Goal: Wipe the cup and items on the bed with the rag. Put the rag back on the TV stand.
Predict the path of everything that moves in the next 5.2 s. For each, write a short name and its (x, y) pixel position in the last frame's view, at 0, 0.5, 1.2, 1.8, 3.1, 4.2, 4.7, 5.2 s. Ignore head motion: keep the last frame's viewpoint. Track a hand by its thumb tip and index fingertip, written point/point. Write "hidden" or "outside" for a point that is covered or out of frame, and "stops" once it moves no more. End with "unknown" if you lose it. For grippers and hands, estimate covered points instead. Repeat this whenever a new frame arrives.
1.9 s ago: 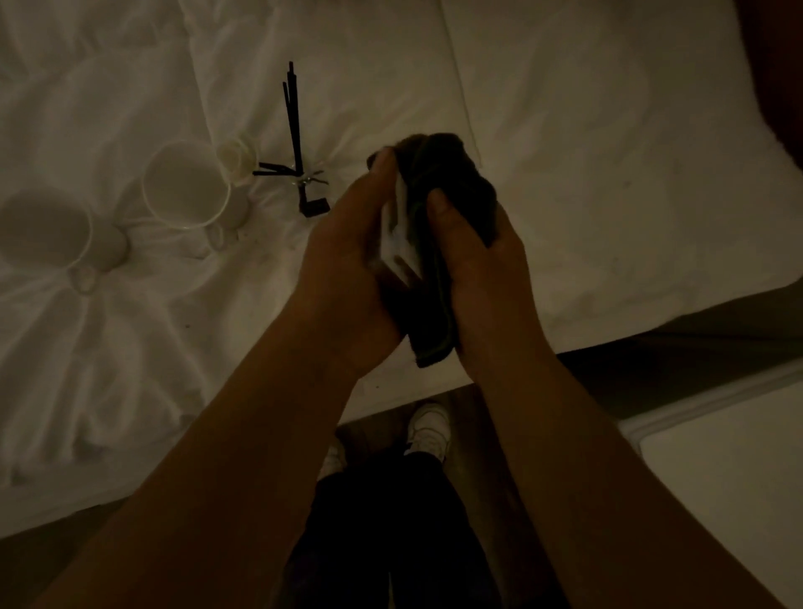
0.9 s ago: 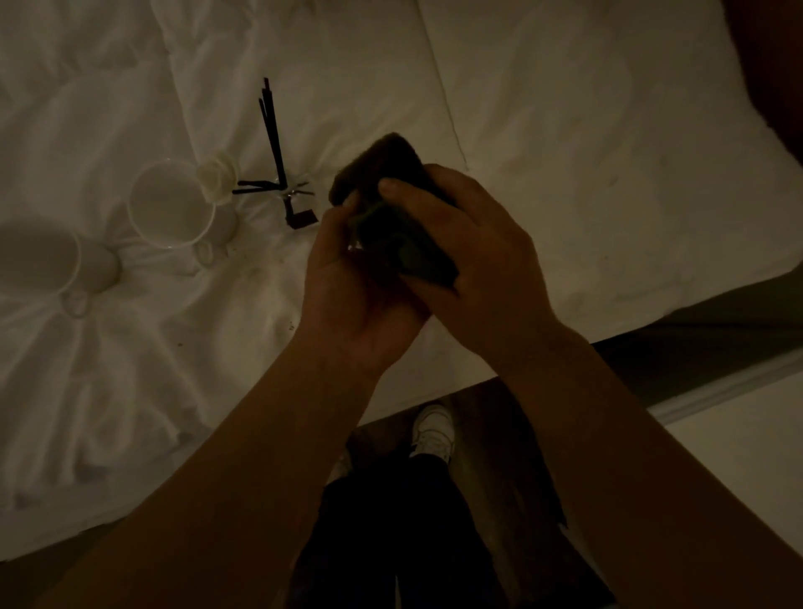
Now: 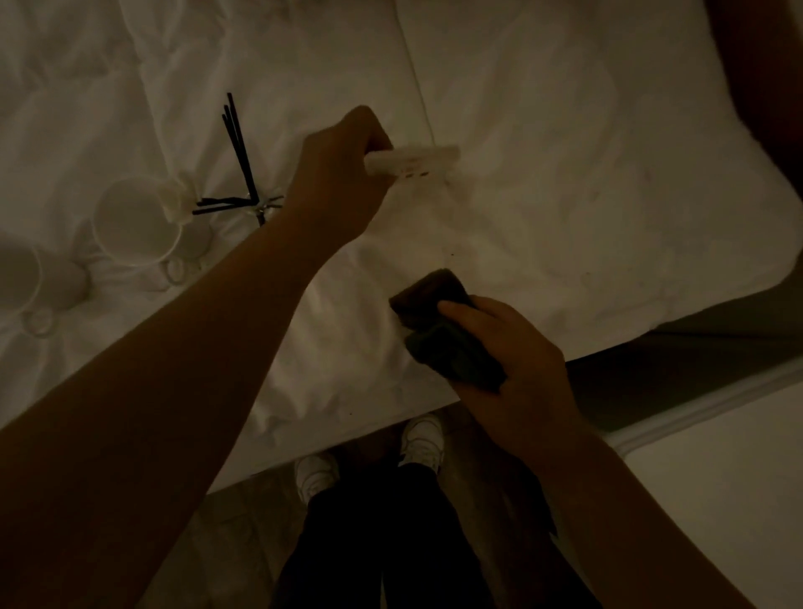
green rag: (442, 331) (488, 257) (338, 337) hidden hidden hidden hidden hidden
white no-smoking sign: (413, 162) (394, 212) (394, 212) hidden hidden hidden hidden hidden
left hand: (390, 166)/(381, 148) (475, 246)/(475, 256) (270, 298)/(258, 319) unknown
right hand: (436, 355)/(444, 294) (431, 304)/(510, 208) (381, 309)/(410, 271) unknown

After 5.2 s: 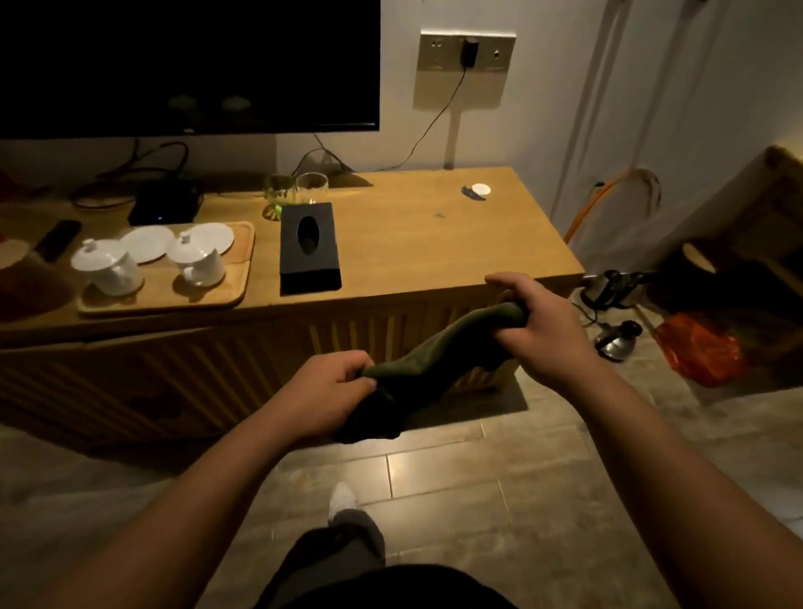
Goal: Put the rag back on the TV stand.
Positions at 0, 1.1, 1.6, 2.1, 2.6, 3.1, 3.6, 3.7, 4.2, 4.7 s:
green rag: (433, 370) (442, 110) (439, 119) (418, 162) (419, 201) (415, 203) (412, 211) (413, 211) (435, 163) (435, 163)
left hand: (374, 377)/(380, 386) (414, 128)/(417, 132) (400, 156)/(403, 168) (397, 207)/(396, 217) (402, 252)/(398, 251) (393, 221)/(389, 227) (407, 262)/(402, 239) (408, 262)/(403, 237) (439, 188)/(429, 159) (470, 145)/(475, 113)
right hand: (493, 328)/(484, 271) (446, 168)/(427, 187) (440, 156)/(436, 166) (437, 225)/(431, 211) (444, 254)/(441, 256) (425, 231)/(430, 226) (416, 261)/(415, 234) (416, 262)/(415, 234) (443, 218)/(453, 181) (492, 174)/(519, 151)

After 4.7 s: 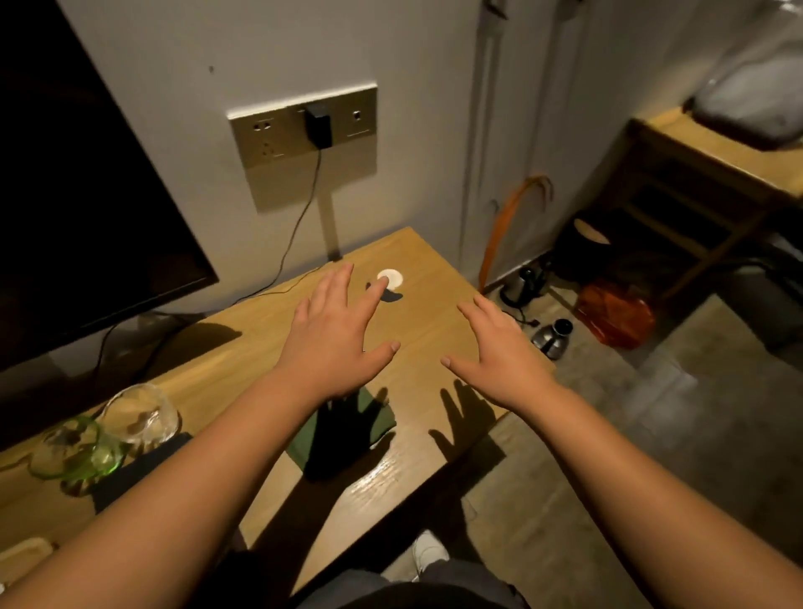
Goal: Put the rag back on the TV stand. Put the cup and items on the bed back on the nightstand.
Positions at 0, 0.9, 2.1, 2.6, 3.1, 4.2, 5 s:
left hand: (396, 339)/(381, 274) outside unknown
right hand: (440, 356)/(460, 298) outside unknown

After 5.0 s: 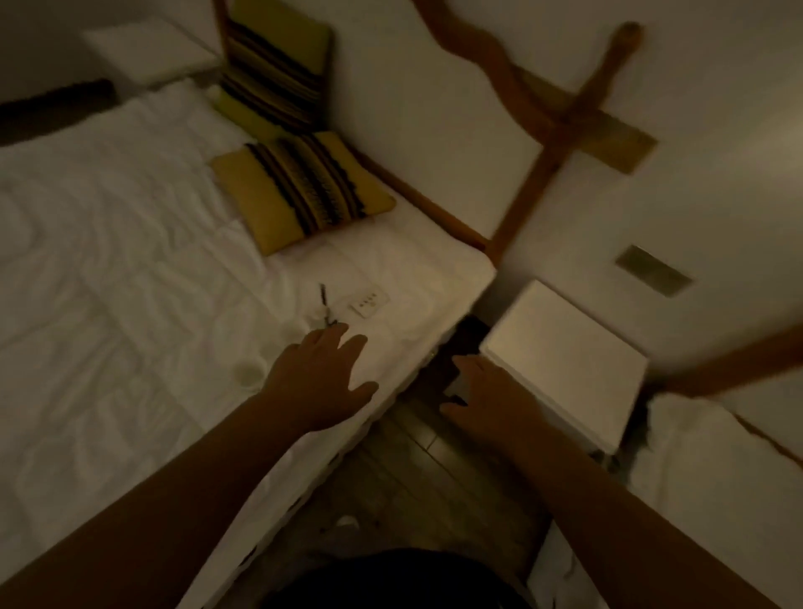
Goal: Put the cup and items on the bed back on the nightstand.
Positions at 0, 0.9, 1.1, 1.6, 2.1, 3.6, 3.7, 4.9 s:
white cup: (250, 374) (250, 374) (250, 374) (250, 374) (252, 369) (473, 316) (497, 310) (554, 299)
white cup: (291, 337) (291, 337) (291, 337) (291, 337) (292, 340) (497, 326) (520, 325) (574, 308)
left hand: (378, 381)/(363, 329) (273, 369)/(233, 358) (272, 368)/(232, 350) (277, 377)/(248, 351) (268, 378)/(249, 353) (476, 326)/(480, 301) (501, 324)/(505, 299) (553, 307)/(564, 290)
right hand: (437, 400)/(456, 351) (306, 355)/(293, 326) (291, 364)/(277, 333) (291, 354)/(275, 329) (301, 353)/(279, 333) (492, 339)/(496, 312) (514, 337)/(520, 311) (561, 311)/(581, 296)

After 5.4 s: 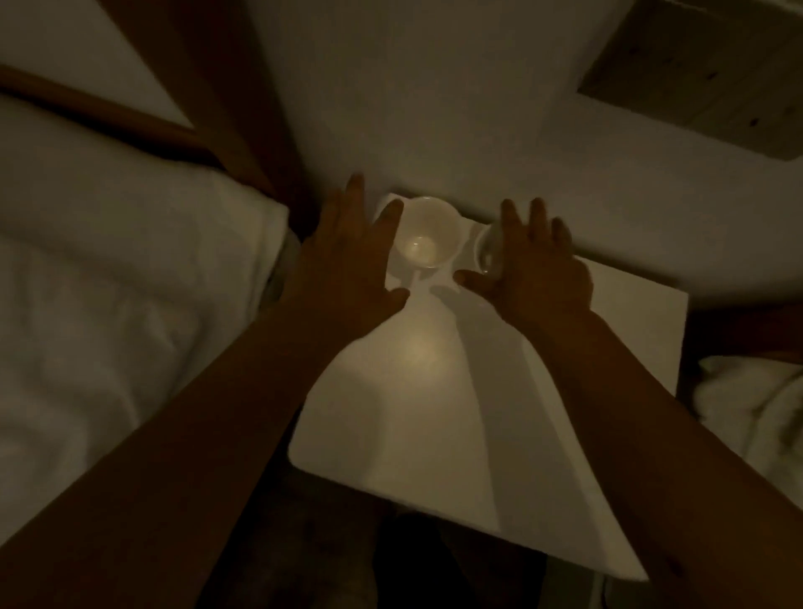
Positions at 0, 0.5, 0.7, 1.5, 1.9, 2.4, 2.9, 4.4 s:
white no-smoking sign: outside outside outside outside outside (57, 447) (462, 401) (636, 318)
reed diffuser with white rose: outside outside outside outside outside outside (372, 409) (575, 291)
left hand: (407, 292)/(394, 198) (29, 462)/outside outside outside outside outside (379, 417)/(375, 382) (592, 301)/(576, 267)
right hand: (455, 276)/(507, 202) outside/(19, 337) outside outside outside (54, 467)/(77, 440) (473, 422)/(476, 400) (643, 330)/(663, 281)

